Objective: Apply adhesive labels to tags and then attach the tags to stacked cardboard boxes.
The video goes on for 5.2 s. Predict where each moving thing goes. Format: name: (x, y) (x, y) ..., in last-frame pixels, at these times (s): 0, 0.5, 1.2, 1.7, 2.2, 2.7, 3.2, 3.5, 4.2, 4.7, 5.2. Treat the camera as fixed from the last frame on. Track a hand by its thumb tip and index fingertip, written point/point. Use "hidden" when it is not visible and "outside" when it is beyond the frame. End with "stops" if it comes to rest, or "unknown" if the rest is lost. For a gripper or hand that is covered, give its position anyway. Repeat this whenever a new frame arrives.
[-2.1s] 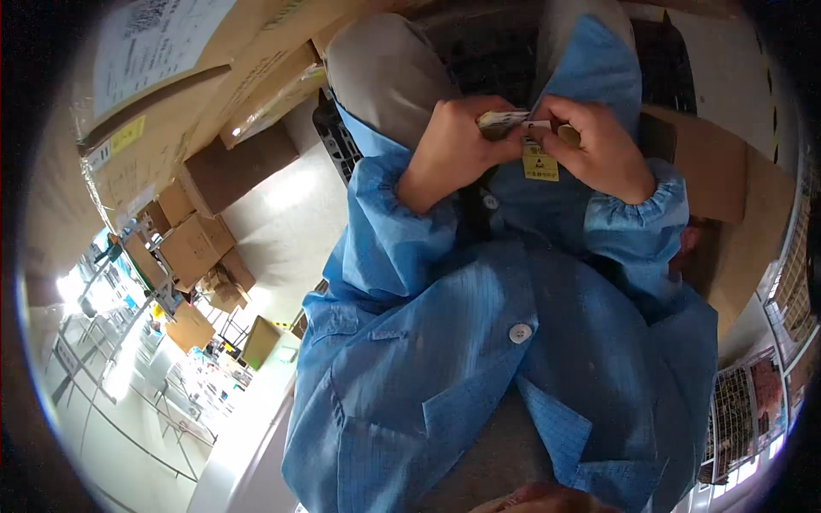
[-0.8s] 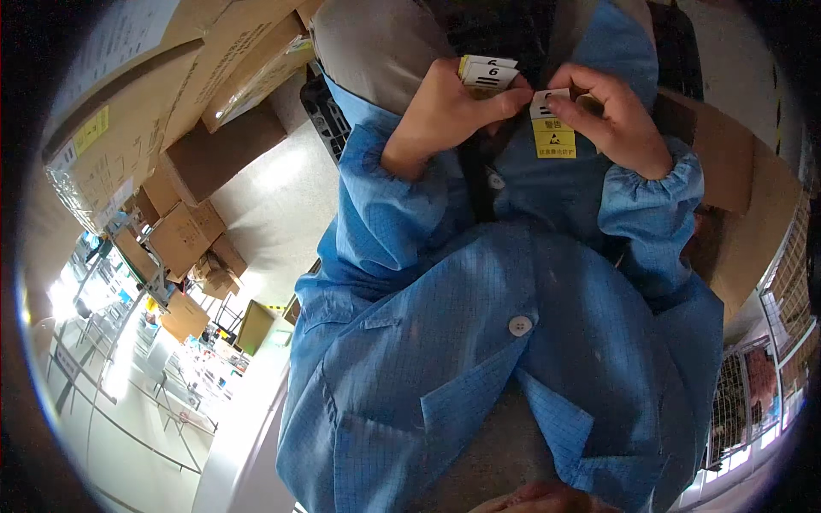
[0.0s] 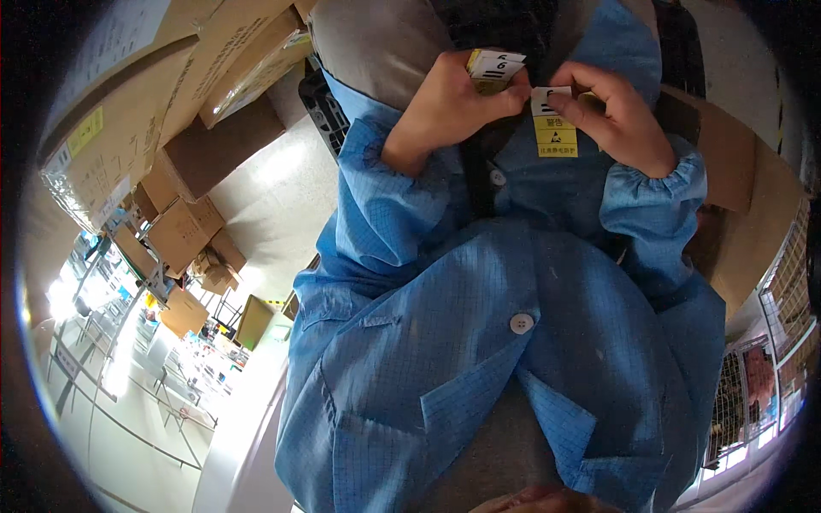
stack of white and yellow labels: (494, 68) (480, 53) (494, 60) (495, 53) (298, 73) (401, 105) (519, 70) (518, 23) outside outside outside
white and yellow warning label: (554, 123) (546, 118) (555, 108) (531, 104) (557, 130) (525, 112) (552, 75) (572, 42) outside stops
wad of yellow backing papers: (591, 99) (587, 99) (598, 92) (598, 99) (596, 98) (594, 97) (612, 85) (636, 50) hidden hidden hidden
left hand: (525, 99)/(520, 88) (523, 74)/(524, 76) (531, 82)/(527, 88) (526, 70)/(525, 76) (325, 59)/(329, 64) (467, 86)/(449, 63) (549, 82)/(536, 65) (566, 33)/(550, 29) outside stops
right hand: (553, 102)/(554, 102) (547, 102)/(552, 95) (555, 96)/(552, 81) (556, 86)/(554, 77) (591, 99)/(593, 87) (552, 101)/(558, 14) (569, 86)/(561, 38) (597, 44)/(595, 35) outside outside outside

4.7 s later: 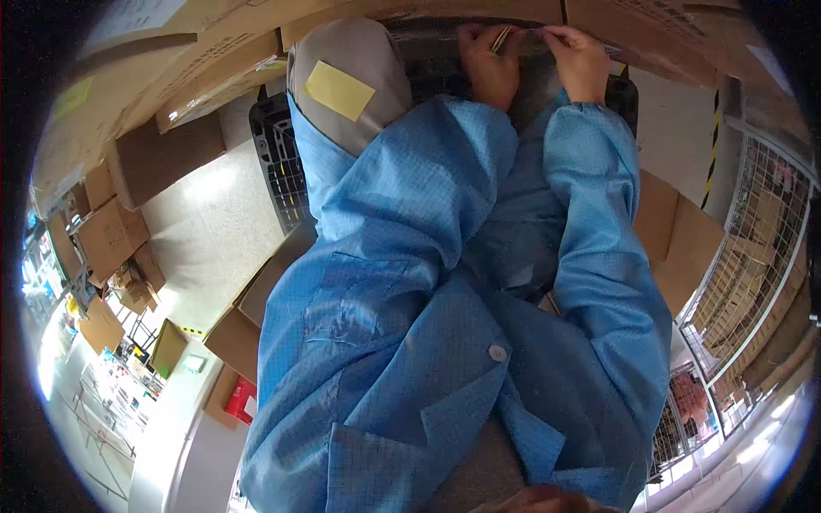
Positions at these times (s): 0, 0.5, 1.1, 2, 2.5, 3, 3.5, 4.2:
stack of white and yellow labels: (500, 38) (505, 38) (503, 39) (497, 37) (487, 53) (498, 54) stops
white and yellow warning label: (535, 33) (536, 35) (532, 33) (528, 31) (510, 30) (520, 32) stops
left hand: (523, 37)/(513, 31) (524, 36)/(515, 30) (517, 31)/(512, 22) (519, 30)/(504, 22) (505, 49)/(501, 46) (517, 51)/(521, 41) (522, 56)/(521, 53) (517, 54)/(513, 47)
right hand: (547, 34)/(551, 31) (547, 34)/(554, 30) (543, 31)/(555, 31) (542, 30)/(560, 34) (521, 36)/(511, 33) (540, 34)/(525, 36) (542, 32)/(530, 31) (531, 32)/(519, 31)

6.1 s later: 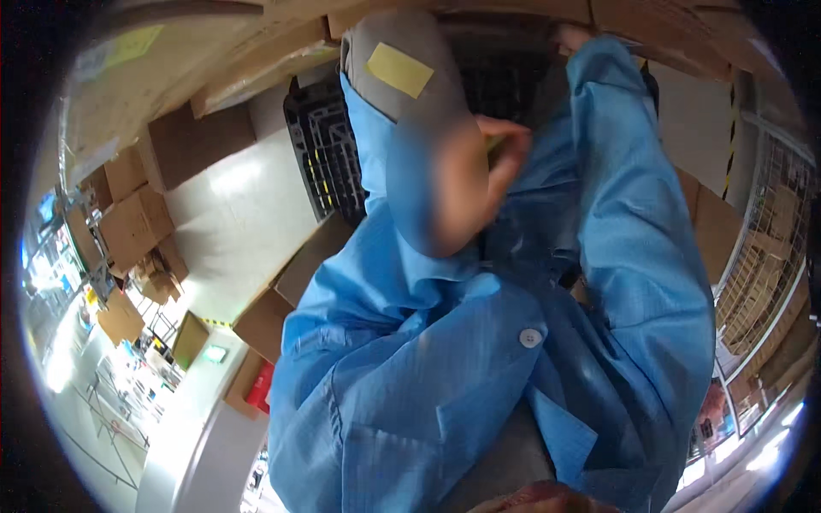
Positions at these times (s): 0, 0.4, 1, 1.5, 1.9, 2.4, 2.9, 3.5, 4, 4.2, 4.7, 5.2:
stack of white and yellow labels: hidden hidden (350, 108) (351, 109) (419, 115) (510, 117) (578, 96) (612, 111) (610, 125) (606, 122) (611, 120) (600, 114)
white and yellow warning label: hidden hidden hidden hidden hidden hidden (592, 105) (636, 148) (626, 164) (628, 166) (643, 161) (639, 147)
pale yellow backing paper: (399, 69) (379, 79) (380, 105) (464, 105) (529, 63) hidden hidden hidden hidden hidden hidden hidden
wad of yellow backing papers: hidden hidden (428, 112) (477, 74) (503, 55) (527, 40) (645, 88) (664, 130) hidden hidden hidden (653, 132)
left hand: (507, 144)/(510, 132) (389, 88)/(349, 68) (377, 121)/(370, 99) (357, 94)/(392, 95) (430, 100)/(459, 102) (523, 101)/(535, 106) (599, 89)/(593, 86) (631, 105)/(624, 116) (636, 130)/(619, 130) (633, 129)/(616, 133) (635, 131)/(621, 139) (628, 120)/(618, 130)
right hand: (557, 36)/(552, 32) (524, 77)/(518, 71) (386, 110)/(394, 81) (447, 95)/(448, 98) (531, 41)/(532, 35) (524, 18)/(513, 24) (631, 75)/(614, 79) (644, 132)/(642, 131) (630, 143)/(626, 138) (635, 142)/(627, 138) (638, 130)/(631, 130) (635, 140)/(627, 132)

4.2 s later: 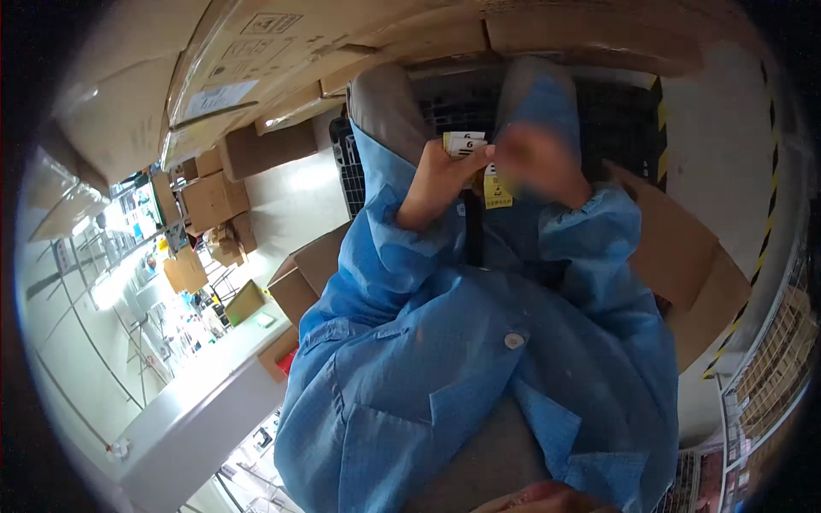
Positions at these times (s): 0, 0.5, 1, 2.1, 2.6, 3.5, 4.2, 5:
stack of white and yellow labels: (464, 146) (484, 143) (460, 140) (465, 136) (444, 124) (461, 133) (435, 118) (394, 100)
white and yellow warning label: (498, 183) (529, 179) (511, 164) (498, 173) (503, 175) (490, 170) (474, 171) (431, 132)
wad of yellow backing papers: hidden hidden (529, 148) hidden hidden (504, 146) hidden hidden
left hand: (495, 148)/(490, 154) (510, 150)/(505, 159) (488, 140)/(490, 151) (477, 150)/(478, 138) (458, 141)/(464, 133) (469, 157)/(471, 142) (456, 142)/(460, 136) (411, 109)/(422, 115)
right hand: (500, 160)/(504, 157) (520, 148)/(522, 149) (500, 158)/(497, 152) (490, 154)/(495, 150) (489, 156)/(492, 151) (473, 161)/(478, 155) (461, 147)/(473, 142) (447, 122)/(422, 108)

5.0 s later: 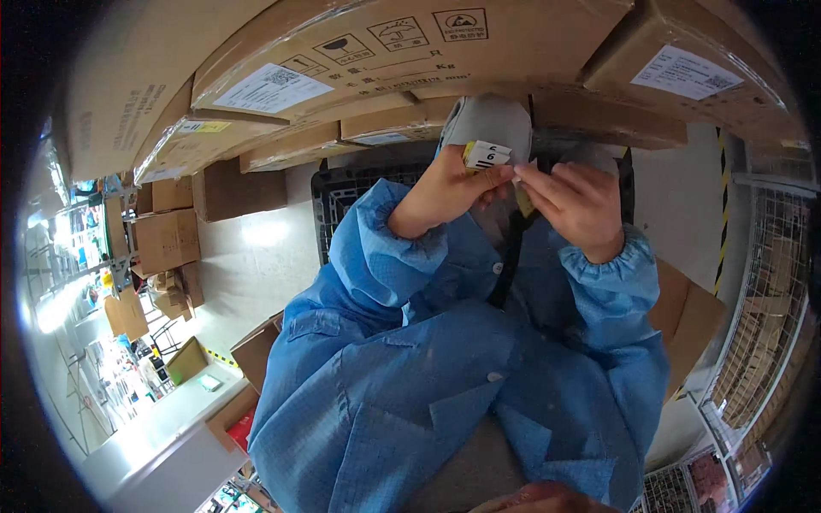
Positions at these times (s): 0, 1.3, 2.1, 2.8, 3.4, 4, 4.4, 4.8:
stack of white and yellow labels: (488, 156) (445, 140) (494, 191) (449, 121) (516, 41) (536, 27) (514, 30) (496, 26)
white and yellow warning label: (523, 194) (513, 178) (524, 163) (539, 144) (575, 49) (577, 38) stops
wad of yellow backing papers: hidden hidden hidden (613, 146) (647, 77) (647, 63) (651, 72) (627, 79)
left hand: (511, 169)/(509, 176) (459, 139)/(452, 139) (512, 209)/(511, 191) (516, 126)/(506, 96) (556, 31)/(541, 28) (555, 14)/(532, 6) (549, 17)/(519, 19) (533, 11)/(497, 15)
right hand: (533, 187)/(526, 170) (542, 202)/(547, 192) (534, 209)/(536, 193) (569, 125)/(572, 126) (587, 36)/(603, 39) (592, 18)/(608, 26) (606, 28)/(628, 52) (618, 30)/(570, 20)

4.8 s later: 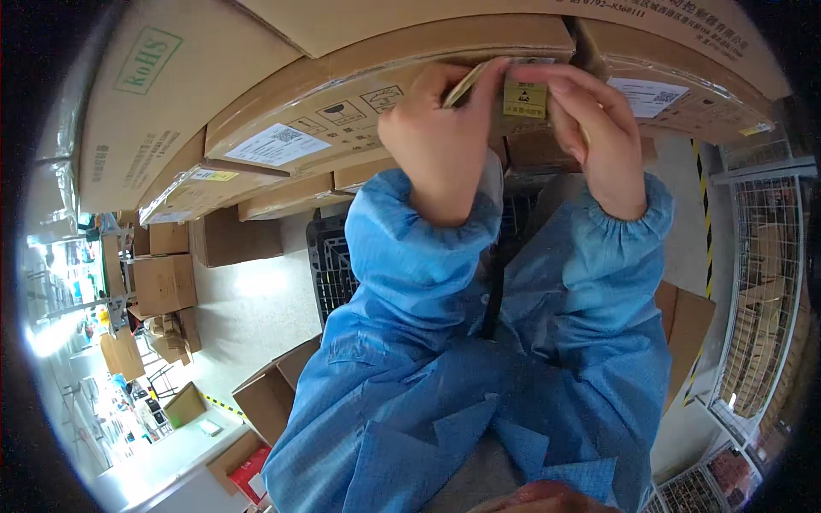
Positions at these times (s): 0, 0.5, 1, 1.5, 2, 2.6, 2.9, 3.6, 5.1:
stack of white and yellow labels: (464, 86) (410, 140) (450, 180) (483, 186) (486, 164) (524, 195) (535, 199) (540, 189) (546, 206)
white and yellow warning label: hidden hidden hidden hidden hidden hidden hidden (560, 215) (558, 239)
pale yellow backing paper: (461, 195) (461, 195) (474, 201) (494, 210) (518, 193) (584, 210) (582, 207) hidden hidden
wad of yellow backing papers: (581, 114) (560, 125) (576, 118) (595, 110) (535, 201) (583, 234) (588, 229) (597, 217) (589, 224)
left hand: (494, 69)/(464, 76) (442, 115)/(435, 130) (476, 187)/(448, 169) (499, 199)/(479, 181) (511, 185)/(506, 174) (532, 179)/(542, 188) (552, 196)/(555, 196) (557, 196)/(556, 197) (566, 213)/(560, 217)
right hand: (562, 76)/(524, 74) (533, 106)/(506, 112) (553, 92)/(515, 88) (550, 98)/(521, 96) (516, 200)/(520, 195) (578, 208)/(565, 212) (577, 207)/(568, 199) (578, 212)/(580, 213) (570, 223)/(571, 218)

